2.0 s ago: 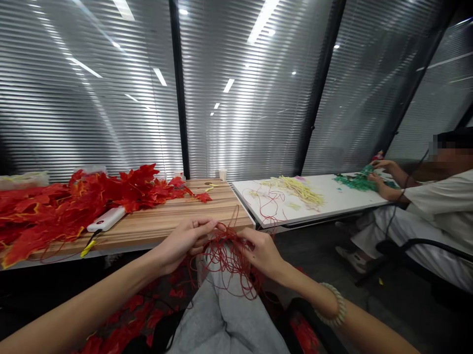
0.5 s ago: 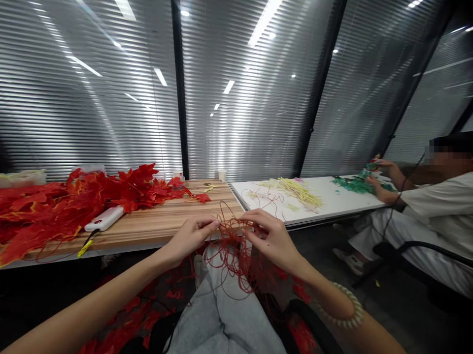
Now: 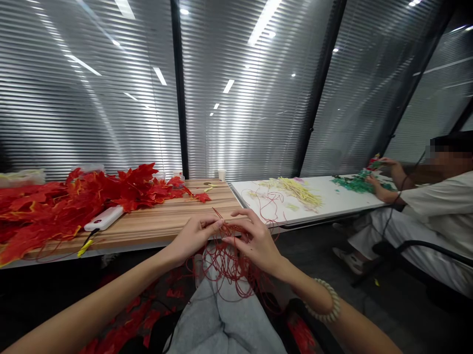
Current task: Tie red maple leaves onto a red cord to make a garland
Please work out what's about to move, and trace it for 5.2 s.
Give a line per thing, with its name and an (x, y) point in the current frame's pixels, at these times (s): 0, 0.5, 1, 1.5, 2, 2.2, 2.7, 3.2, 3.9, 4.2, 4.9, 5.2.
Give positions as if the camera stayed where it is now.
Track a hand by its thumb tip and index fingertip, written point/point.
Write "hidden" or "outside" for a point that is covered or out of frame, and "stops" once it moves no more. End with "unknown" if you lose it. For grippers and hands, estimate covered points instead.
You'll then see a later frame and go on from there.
tangled red cord: (229, 258) (230, 258) (233, 246) (229, 250) (227, 251) (228, 254) (231, 254) (227, 256) (227, 260) stops
left hand: (227, 221)/(227, 234) (223, 213)/(224, 227) (223, 209)/(222, 223) (229, 216)/(228, 231) (228, 214)/(227, 228) (228, 216)/(229, 229) (222, 211)/(221, 224) (226, 216)/(225, 230) (224, 219)/(222, 232) (225, 221)/(222, 234) (222, 222)/(220, 236) (221, 222)/(219, 236)
right hand: (227, 238)/(226, 227) (234, 236)/(231, 239) (243, 232)/(236, 227) (234, 232)/(228, 228) (228, 234)/(225, 234) (228, 228)/(228, 229) (234, 230)/(230, 229) (231, 236)/(226, 232) (228, 240)/(224, 236) (226, 241)/(223, 238) (227, 245)/(225, 243) (227, 246)/(224, 244)

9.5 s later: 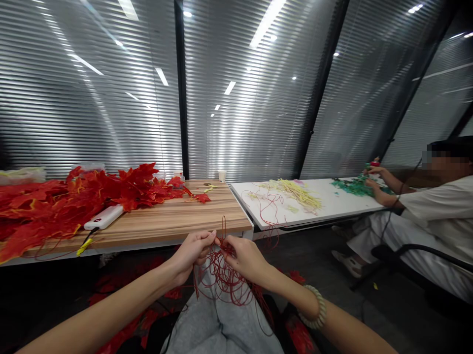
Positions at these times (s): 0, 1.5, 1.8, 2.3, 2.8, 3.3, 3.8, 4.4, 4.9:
tangled red cord: (225, 269) (225, 271) (226, 272) (226, 273) (226, 274) (226, 274) (225, 274) (234, 266) (236, 262)
left hand: (218, 230)/(217, 245) (218, 232)/(217, 247) (218, 232)/(216, 247) (218, 234)/(216, 249) (218, 235)/(216, 250) (217, 235)/(215, 250) (218, 234)/(214, 249) (217, 239)/(215, 254) (216, 239)/(215, 255)
right hand: (226, 253)/(226, 252) (226, 254)/(225, 253) (226, 256)/(225, 254) (226, 257)/(224, 254) (225, 257)/(225, 255) (226, 259)/(223, 256) (228, 258)/(224, 255) (240, 251)/(237, 250) (243, 244)/(240, 243)

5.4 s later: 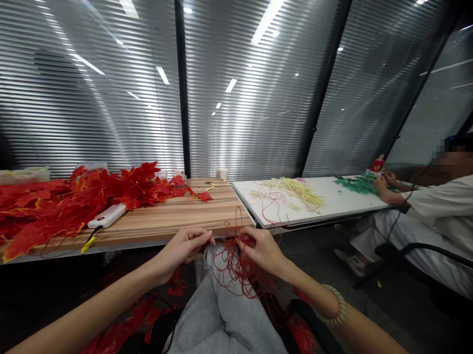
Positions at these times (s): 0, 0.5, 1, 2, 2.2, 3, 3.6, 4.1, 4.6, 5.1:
tangled red cord: (238, 262) (242, 253) (246, 238) (259, 230) (261, 228) (250, 236) (246, 245) (241, 250) (240, 252) (254, 235)
left hand: (214, 231)/(214, 245) (208, 232)/(207, 248) (199, 231)/(196, 246) (200, 259)/(198, 277) (200, 265)/(196, 285) (202, 241)/(202, 258) (216, 234)/(217, 251) (216, 239)/(214, 257) (223, 255)/(220, 273) (206, 255)/(202, 273)
right hand: (241, 242)/(239, 242) (248, 235)/(245, 234) (248, 222)/(247, 221) (264, 208)/(264, 207) (267, 205)/(269, 205) (251, 213)/(251, 213) (247, 221)/(248, 222) (239, 227)/(240, 228) (239, 228)/(240, 229) (264, 206)/(265, 208)

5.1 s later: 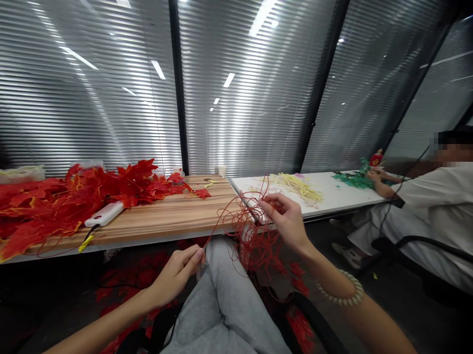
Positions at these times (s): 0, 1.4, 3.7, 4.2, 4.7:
tangled red cord: (251, 231) (352, 202) hidden (338, 204) (274, 210)
left hand: (203, 252)/(200, 270) (177, 276)/(172, 291) unknown
right hand: (261, 203)/(263, 204) (422, 181)/(425, 189) unknown

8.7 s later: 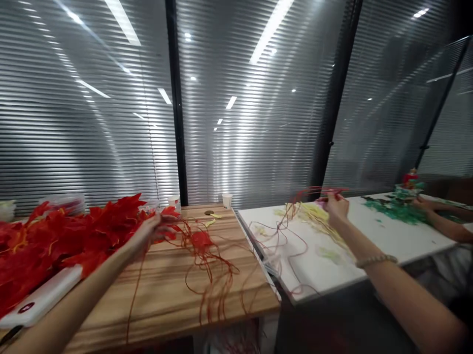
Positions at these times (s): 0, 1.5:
tangled red cord: (211, 254) (199, 253)
left hand: (163, 211)/(174, 217) (164, 226)/(165, 225)
right hand: (331, 185)/(320, 194) (211, 225)/(207, 222)

